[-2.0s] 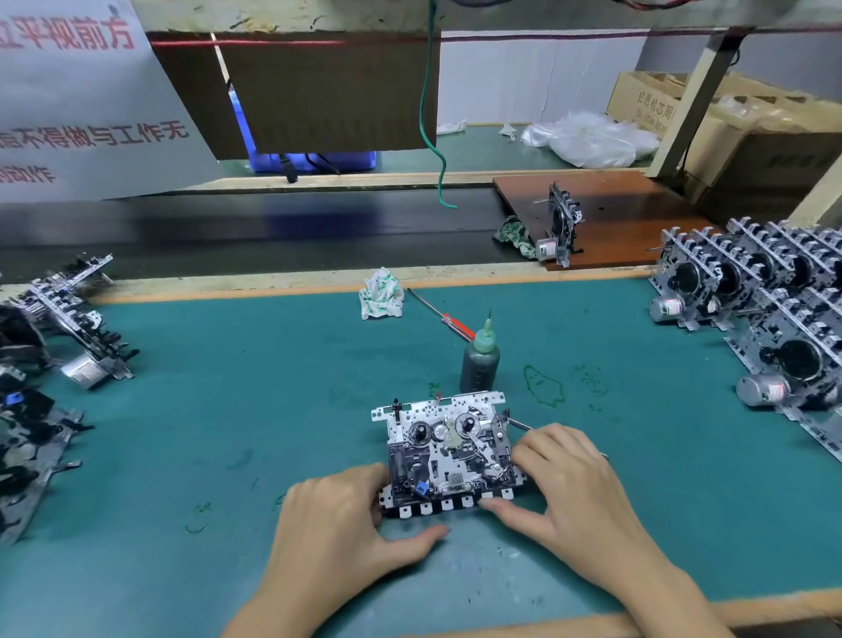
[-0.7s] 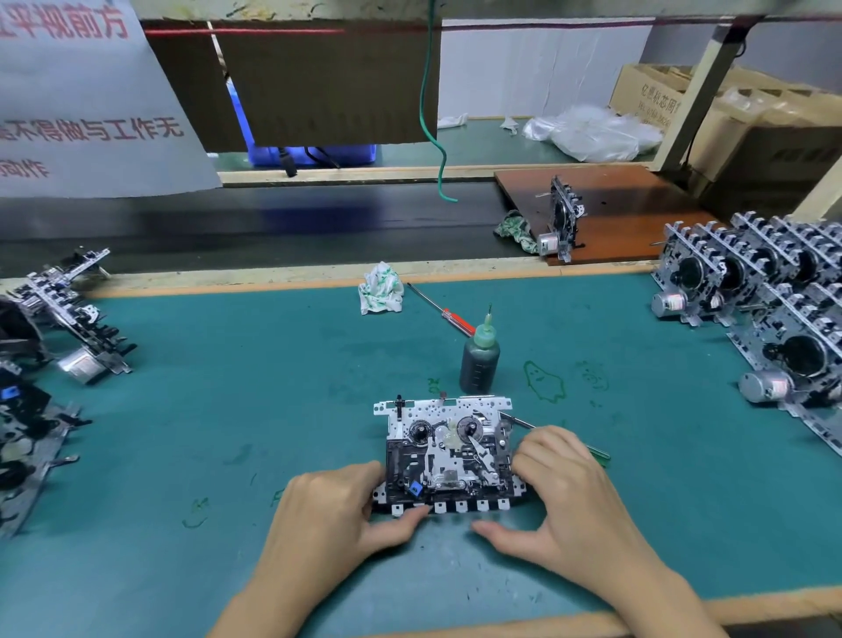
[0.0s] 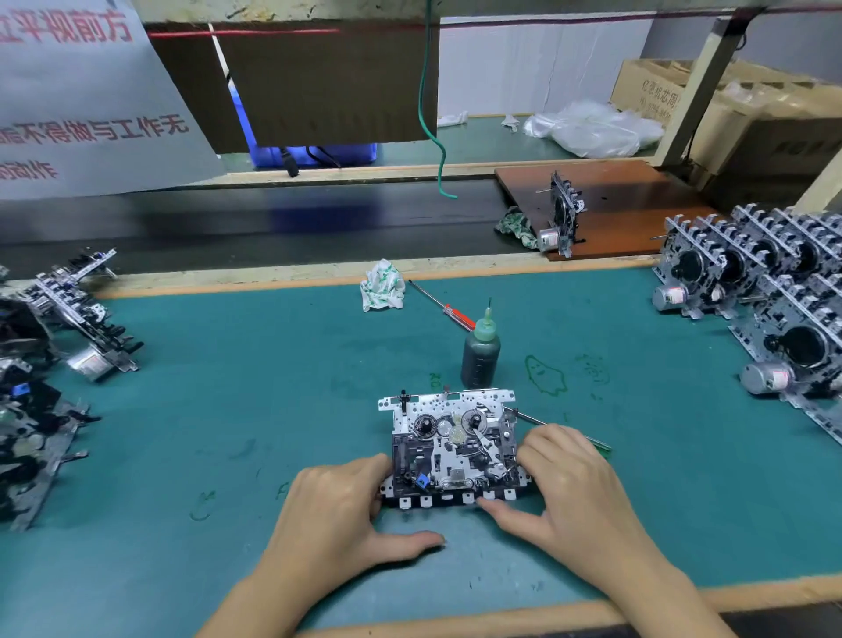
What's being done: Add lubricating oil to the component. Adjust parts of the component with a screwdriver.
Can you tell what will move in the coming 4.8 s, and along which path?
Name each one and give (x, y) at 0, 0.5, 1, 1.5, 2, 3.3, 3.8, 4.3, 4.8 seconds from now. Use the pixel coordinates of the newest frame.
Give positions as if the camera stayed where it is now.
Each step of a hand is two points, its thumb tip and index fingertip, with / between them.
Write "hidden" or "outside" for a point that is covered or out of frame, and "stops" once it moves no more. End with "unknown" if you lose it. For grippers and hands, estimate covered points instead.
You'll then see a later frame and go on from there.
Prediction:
left hand: (445, 544)/(382, 500) (443, 503)/(375, 501) (456, 489)/(374, 507) (461, 542)/(379, 524) (451, 516)/(371, 518) (447, 509)/(371, 512) (451, 528)/(371, 518) (421, 492)/(384, 505) (392, 463)/(373, 490)
right hand: (481, 488)/(528, 483) (481, 496)/(531, 488) (474, 514)/(528, 489) (479, 504)/(533, 482) (473, 503)/(529, 486) (475, 505)/(527, 496) (483, 498)/(528, 492) (489, 479)/(547, 492) (500, 447)/(530, 480)

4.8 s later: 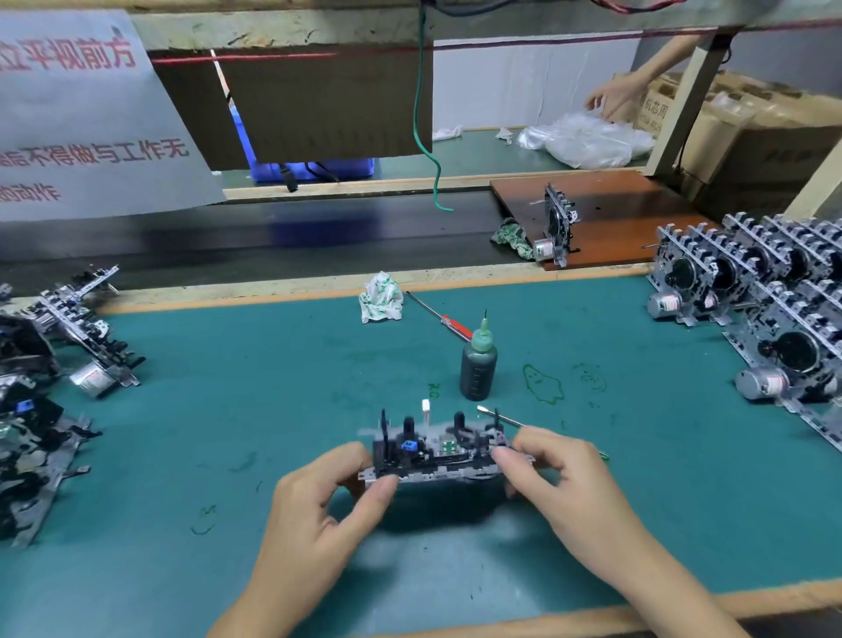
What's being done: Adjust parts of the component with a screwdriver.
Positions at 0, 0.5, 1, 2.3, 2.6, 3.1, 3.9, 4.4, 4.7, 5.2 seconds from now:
metal cassette deck mechanism: (441, 454) (428, 454) (428, 455) (429, 452) (428, 452) (428, 448) (408, 375) (416, 379) (408, 378) (439, 416)
oil bottle with green nozzle: (479, 364) (479, 364) (493, 346) (536, 426) (542, 428) (550, 378) (531, 359) stops
left hand: (391, 473)/(373, 501) (415, 497)/(360, 503) (423, 510)/(356, 506) (418, 502)/(351, 501) (419, 500)/(354, 499) (414, 491)/(353, 497) (377, 356)/(331, 423) (385, 378)/(378, 362) (371, 368)/(379, 361) (402, 393)/(412, 363)
right hand: (497, 456)/(528, 489) (464, 471)/(504, 468) (476, 351)/(483, 335) (525, 411)/(512, 414) (534, 412)/(517, 412) (541, 379)/(563, 376) (481, 379)/(459, 366) (457, 404)/(462, 341) (469, 392)/(464, 343) (452, 421)/(458, 384)

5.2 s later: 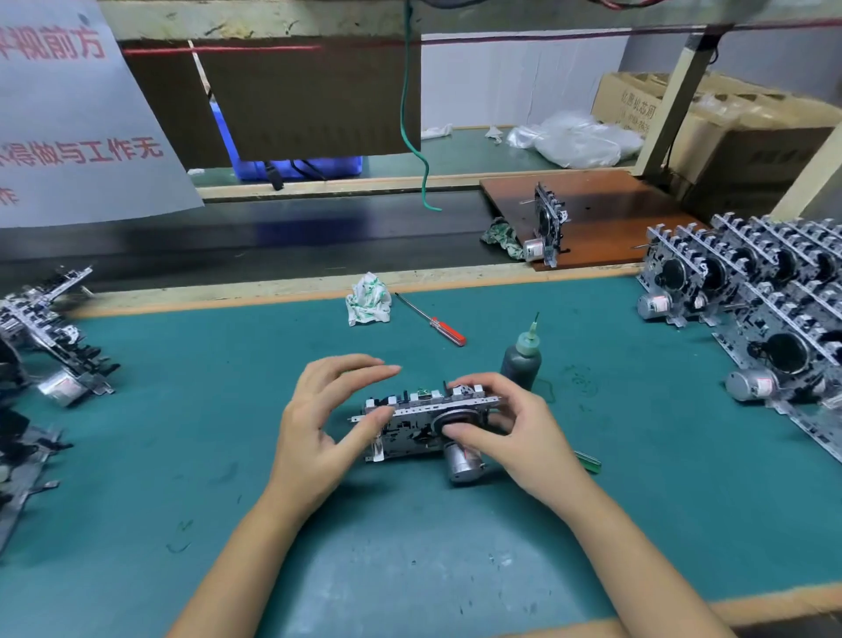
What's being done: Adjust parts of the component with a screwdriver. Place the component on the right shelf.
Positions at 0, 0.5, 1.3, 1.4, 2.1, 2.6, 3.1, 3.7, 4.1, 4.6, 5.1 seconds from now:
metal cassette deck mechanism: (428, 424) (438, 429) (438, 426) (441, 425) (443, 426) (444, 426) (447, 425) outside outside hidden hidden
metal cassette deck mechanism: (16, 476) (16, 476) (16, 476) (16, 476) (16, 476) (16, 476) (16, 476) (16, 476) (16, 476) (16, 476) outside
left hand: (388, 400)/(399, 368) (441, 401)/(461, 373) (445, 396)/(468, 375) (446, 396)/(468, 373) (443, 401)/(466, 384) (446, 399)/(469, 383) (440, 403)/(431, 401) outside (831, 479)/outside (381, 465)/(389, 456) outside
right hand: (441, 428)/(447, 390) (443, 436)/(450, 401) (472, 446)/(490, 434) (468, 449)/(489, 433) (458, 438)/(457, 402) (464, 445)/(473, 420) (453, 406)/(495, 412) outside outside (374, 523)/(393, 495) outside

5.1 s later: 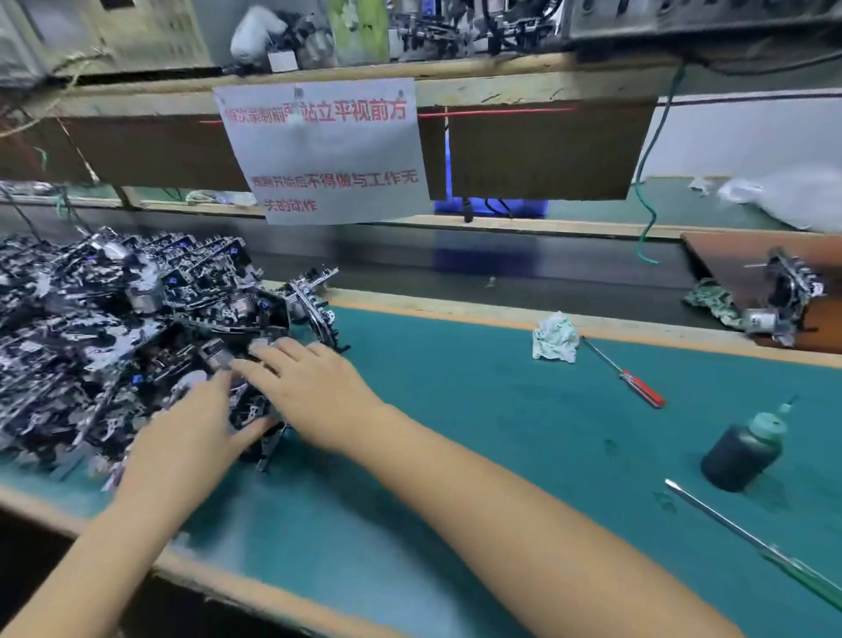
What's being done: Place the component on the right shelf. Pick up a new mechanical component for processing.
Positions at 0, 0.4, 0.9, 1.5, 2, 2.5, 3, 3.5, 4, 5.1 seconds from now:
metal cassette deck mechanism: (253, 412) (360, 433) (697, 503) (735, 537) (736, 537) (707, 542) (811, 486) (651, 441) (626, 443) (627, 440)
green-handled screwdriver: (763, 549) (763, 549) (763, 549) (794, 547) (777, 540) (764, 536) (754, 533) (744, 530) (703, 511) (708, 528)
left hand: (270, 423)/(232, 386) (352, 463)/(367, 401) (592, 496)/(637, 495) (627, 612)/(612, 446) (634, 614)/(631, 455) (636, 632)/(620, 444) (591, 429)/(646, 457) (596, 397)/(643, 415) (570, 387)/(641, 441) (562, 398)/(639, 441)
right hand: (271, 383)/(232, 349) (378, 390)/(366, 385) (660, 521)/(661, 527) (795, 536)/(775, 542) (755, 534)/(750, 539) (658, 616)/(636, 439) (696, 534)/(623, 486) (699, 531)/(716, 512) (637, 461)/(649, 506) (643, 474)/(668, 530)

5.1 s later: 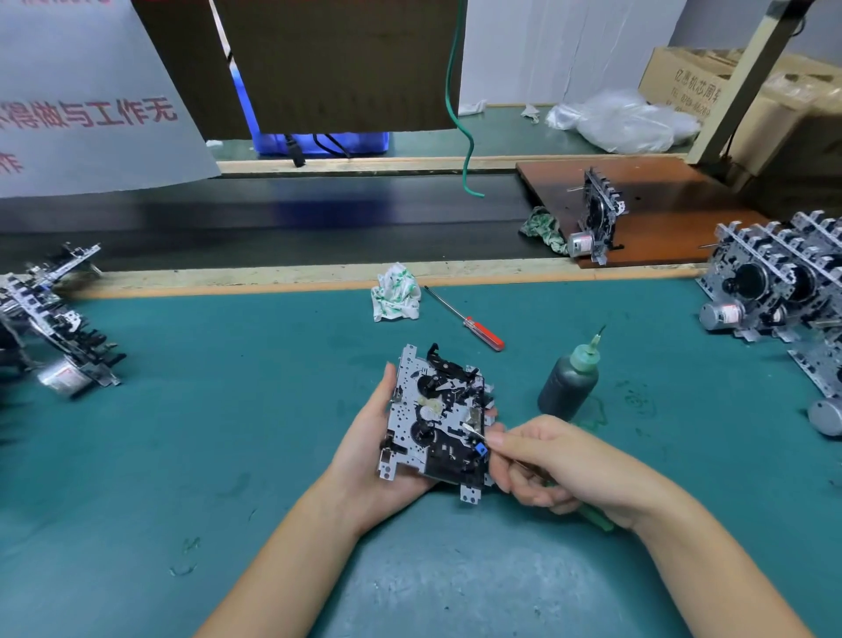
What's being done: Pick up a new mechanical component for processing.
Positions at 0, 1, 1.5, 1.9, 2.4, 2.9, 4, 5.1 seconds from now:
metal cassette deck mechanism: (438, 422) (441, 427) (423, 403) (421, 401) (428, 413) (427, 412) (426, 414) (438, 478)
oil bottle with green nozzle: (570, 383) (570, 383) (570, 383) (570, 383) (561, 357) (581, 360) (563, 370) (556, 377)
green-handled screwdriver: (539, 476) (553, 477) (558, 452) (568, 475) (587, 521) stops
left hand: (399, 365)/(476, 396) (397, 366)/(469, 392) (359, 358)/(450, 369) (374, 360)/(441, 361) (383, 357)/(461, 384) (381, 358)/(461, 384) (386, 361)/(459, 383) (411, 375)/(479, 437)
right hand: (480, 433)/(504, 490) (473, 431)/(540, 506) (500, 398)/(494, 446) (527, 371)/(508, 371) (536, 355)/(548, 348) (579, 344)/(579, 363) (554, 344)/(554, 372) (553, 441)/(512, 396)

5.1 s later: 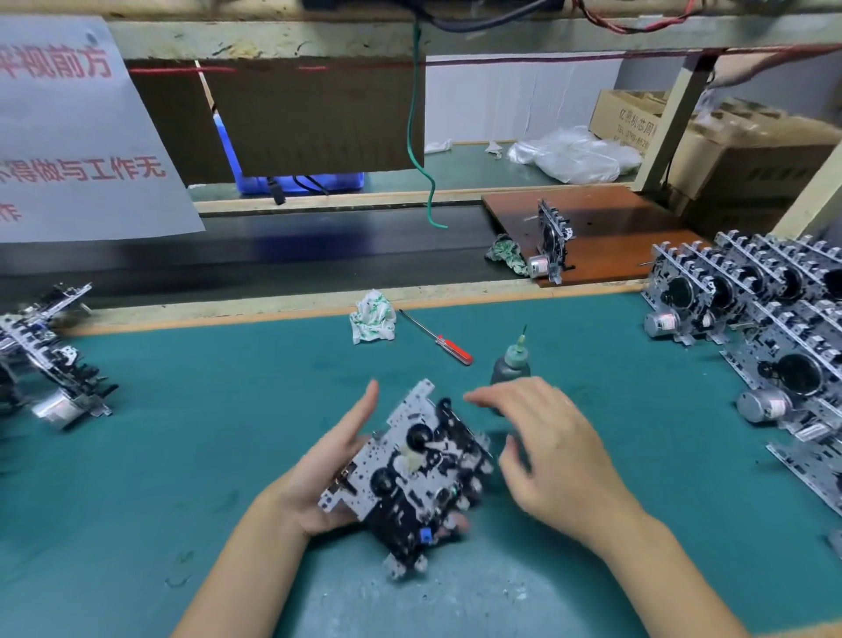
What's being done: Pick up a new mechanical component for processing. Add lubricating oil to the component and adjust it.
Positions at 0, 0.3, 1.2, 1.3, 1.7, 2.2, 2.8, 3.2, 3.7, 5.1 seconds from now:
metal cassette deck mechanism: (412, 476) (425, 505) (443, 487) (443, 488) (449, 485) (453, 495) (453, 494) (450, 495) (454, 500) (448, 504)
left hand: (384, 385)/(448, 439) (407, 404)/(440, 476) (444, 553)/(365, 566) (441, 553)/(369, 564) (435, 567)/(363, 557) (435, 566)/(362, 561) (434, 532)/(370, 556) (447, 559)/(372, 565) (456, 603)/(368, 577) (395, 485)/(351, 539)
right hand: (512, 438)/(475, 400) (488, 553)/(497, 489) (475, 545)/(527, 512) (473, 547)/(525, 511) (484, 519)/(527, 505) (484, 530)/(534, 516) (480, 550)/(535, 525) (481, 543)/(532, 526) (478, 542)/(534, 525) (513, 463)/(520, 525)

